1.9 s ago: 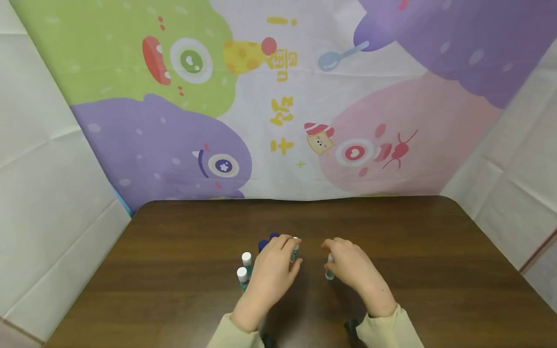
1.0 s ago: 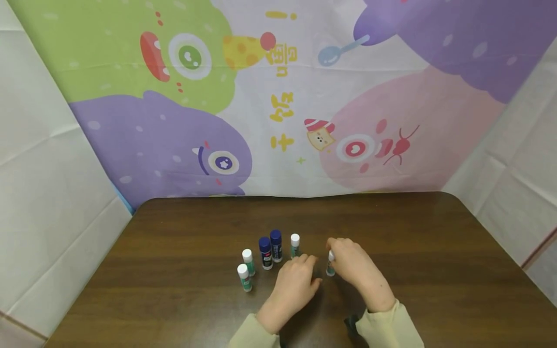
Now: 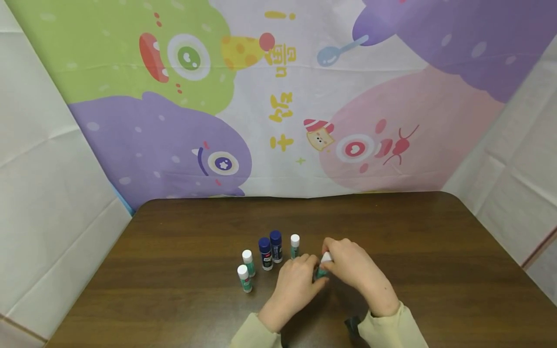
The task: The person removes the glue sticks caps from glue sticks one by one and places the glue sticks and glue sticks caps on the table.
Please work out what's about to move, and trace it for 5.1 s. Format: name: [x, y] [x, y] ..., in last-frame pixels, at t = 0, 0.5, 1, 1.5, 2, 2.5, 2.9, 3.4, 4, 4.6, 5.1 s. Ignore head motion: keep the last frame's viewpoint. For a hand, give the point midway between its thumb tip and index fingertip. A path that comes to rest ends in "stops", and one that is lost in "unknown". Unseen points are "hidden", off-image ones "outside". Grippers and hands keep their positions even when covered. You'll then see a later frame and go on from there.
green glue stick: [323, 270] [317, 269] [317, 268] [314, 268] [312, 270] [312, 268] [316, 266] [323, 255] [327, 246] stops
white glue stick cap: [326, 258] [324, 260] [324, 258] [326, 254] [329, 253] [335, 251] [338, 247] [342, 244] [343, 242] [347, 246] [343, 250]
left hand: [317, 268] [314, 265] [313, 264] [310, 264] [307, 265] [309, 263] [314, 260] [320, 250] [323, 243] [327, 243] [328, 243]
right hand: [317, 257] [316, 259] [316, 256] [319, 251] [323, 249] [329, 245] [332, 243] [337, 238] [336, 238] [339, 242] [335, 246]

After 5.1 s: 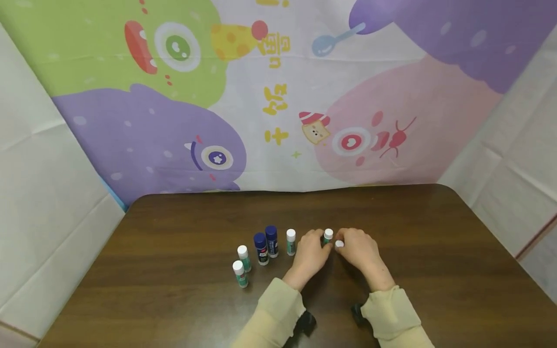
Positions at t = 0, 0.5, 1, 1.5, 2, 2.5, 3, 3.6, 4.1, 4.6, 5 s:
green glue stick: [291, 246] [291, 246] [291, 246] [291, 246] [289, 247] [287, 248] [286, 249] [288, 253] [294, 252] [299, 250] [303, 242]
white glue stick cap: [291, 234] [291, 234] [291, 234] [291, 234] [286, 237] [286, 238] [286, 236] [290, 242] [298, 241] [307, 241] [316, 236]
left hand: [324, 237] [323, 238] [323, 238] [320, 240] [304, 247] [287, 249] [283, 252] [287, 251] [294, 249] [297, 246] [302, 238]
right hand: [331, 240] [331, 241] [333, 244] [335, 244] [332, 236] [308, 233] [288, 230] [285, 239] [293, 240] [299, 241] [307, 236]

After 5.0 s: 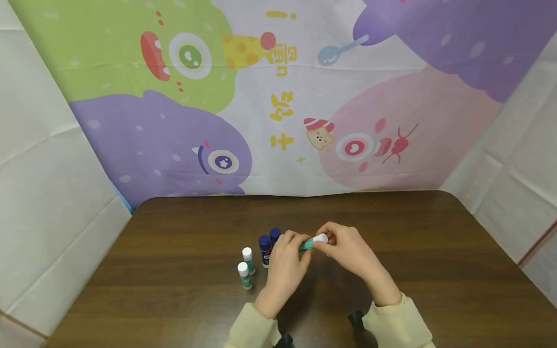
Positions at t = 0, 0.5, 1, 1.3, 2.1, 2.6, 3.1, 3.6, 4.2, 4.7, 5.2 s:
green glue stick: [307, 245] [312, 242] [314, 245] [315, 246] [317, 248] [318, 248] [319, 245] [318, 239] [318, 246] stops
white glue stick cap: [320, 239] [327, 237] [328, 240] [329, 242] [331, 243] [334, 243] [340, 236] [354, 233] [357, 247] [356, 251] [356, 253]
left hand: [306, 240] [312, 238] [313, 241] [314, 243] [315, 245] [316, 245] [316, 242] [315, 238] [315, 244] stops
right hand: [311, 238] [317, 236] [319, 239] [320, 240] [324, 242] [325, 241] [330, 236] [343, 231] [346, 244] [347, 249] [348, 250]

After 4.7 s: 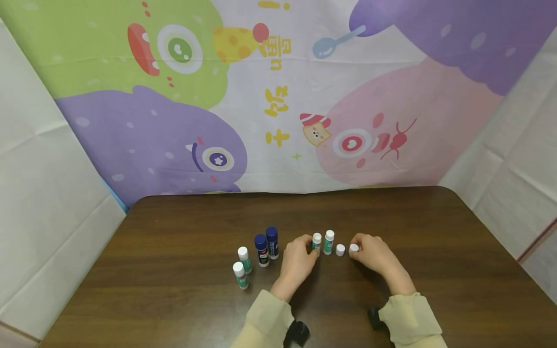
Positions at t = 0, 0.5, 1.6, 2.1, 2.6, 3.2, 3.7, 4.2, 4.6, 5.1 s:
dark blue glue stick: [273, 248] [273, 248] [273, 248] [273, 248] [273, 248] [272, 250] [274, 247] [272, 238] [279, 234] [287, 234]
dark blue glue stick cap: [272, 233] [272, 233] [272, 233] [272, 233] [272, 233] [272, 233] [278, 231] [283, 225] [295, 223] [305, 225]
left hand: [313, 242] [312, 243] [304, 250] [279, 234] [260, 230] [261, 234] [266, 234] [275, 229] [283, 225] [291, 227]
right hand: [345, 247] [345, 248] [340, 231] [304, 227] [277, 229] [266, 230] [271, 230] [274, 224] [286, 221] [296, 223]

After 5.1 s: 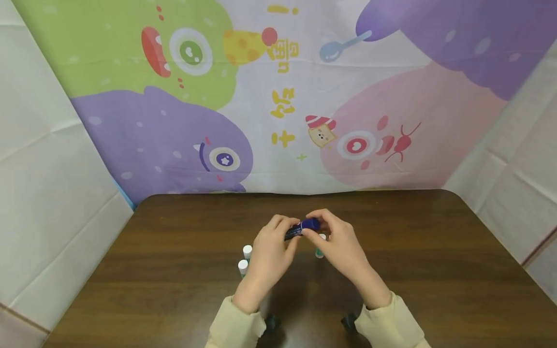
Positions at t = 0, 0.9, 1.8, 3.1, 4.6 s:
dark blue glue stick: [292, 232] [300, 235] [305, 239] stops
dark blue glue stick cap: [310, 224] [317, 232] [322, 234] [326, 236] [354, 226]
left hand: [296, 227] [301, 231] [307, 237] [309, 237] [304, 233]
right hand: [300, 222] [309, 228] [314, 232] [318, 235] [344, 224]

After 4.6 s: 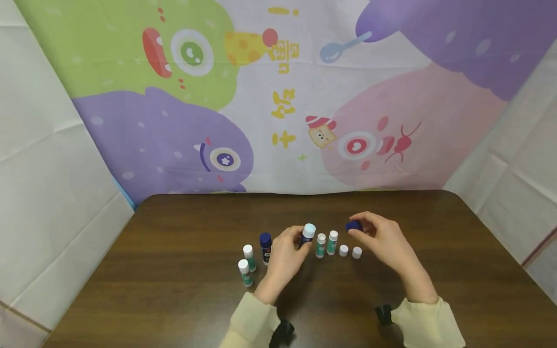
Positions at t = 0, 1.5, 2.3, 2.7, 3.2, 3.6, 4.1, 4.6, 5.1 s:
dark blue glue stick cap: [353, 226] [371, 252] stops
left hand: [304, 233] [305, 239] [306, 239] [304, 237] [298, 233] [288, 229] [275, 226] [263, 223] [260, 229]
right hand: [344, 224] [361, 250] [363, 251] [362, 251] [357, 240] [340, 231] [321, 231] [303, 227] [289, 223]

